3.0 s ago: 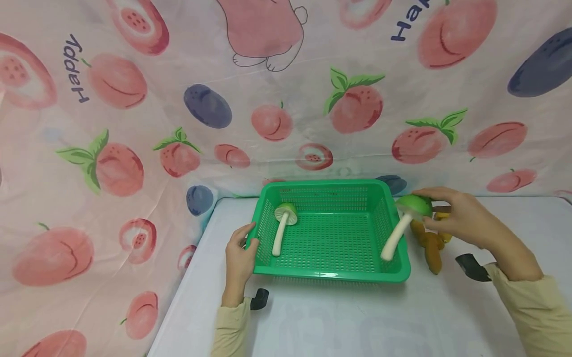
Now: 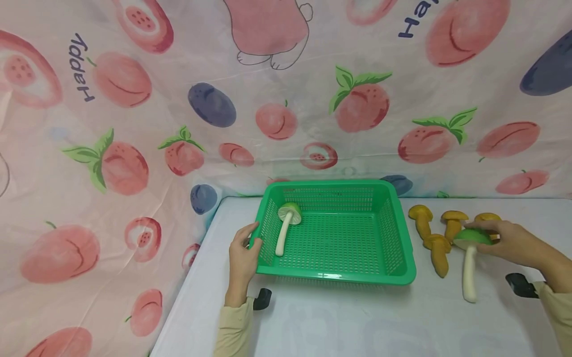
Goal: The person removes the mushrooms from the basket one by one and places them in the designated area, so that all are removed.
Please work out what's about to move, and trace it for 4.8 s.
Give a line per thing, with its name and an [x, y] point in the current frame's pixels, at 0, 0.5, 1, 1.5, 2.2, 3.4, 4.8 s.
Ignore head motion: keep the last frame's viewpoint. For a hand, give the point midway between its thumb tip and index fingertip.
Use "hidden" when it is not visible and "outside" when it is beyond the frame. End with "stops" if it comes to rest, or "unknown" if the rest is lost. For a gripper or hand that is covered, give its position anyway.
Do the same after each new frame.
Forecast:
right hand: [469, 237] [469, 238] [471, 238] [468, 229] [439, 220] [389, 212] [344, 215]

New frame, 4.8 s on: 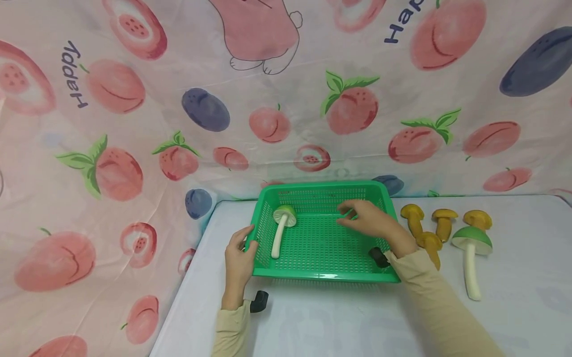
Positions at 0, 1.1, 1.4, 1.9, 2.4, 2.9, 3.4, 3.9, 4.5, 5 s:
green-capped mushroom with white stem: [281, 227] [281, 227] [281, 227] [281, 227] [281, 227] [281, 227] [282, 226] [285, 226] [287, 221] [292, 212]
right hand: [338, 216] [308, 221] [299, 223] [290, 227] [286, 229] [280, 232] [280, 232] [283, 229] [287, 223] [292, 213]

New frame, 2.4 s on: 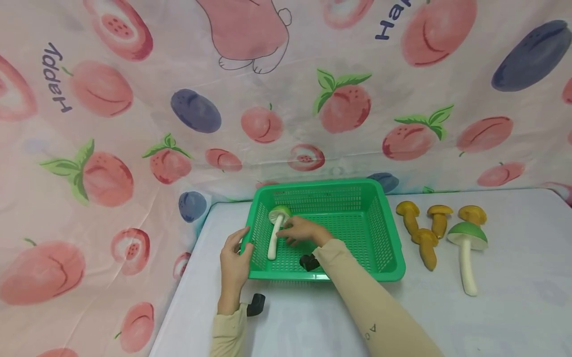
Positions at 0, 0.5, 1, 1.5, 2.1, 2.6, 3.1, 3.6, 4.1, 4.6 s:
green-capped mushroom with white stem: [276, 227] [276, 227] [277, 227] [280, 227] [282, 222] [286, 213] [293, 211] [311, 212] [327, 217] [343, 222]
right hand: [282, 230] [276, 233] [275, 233] [279, 230] [282, 224] [287, 214] [293, 213] [312, 213] [328, 220] [344, 226]

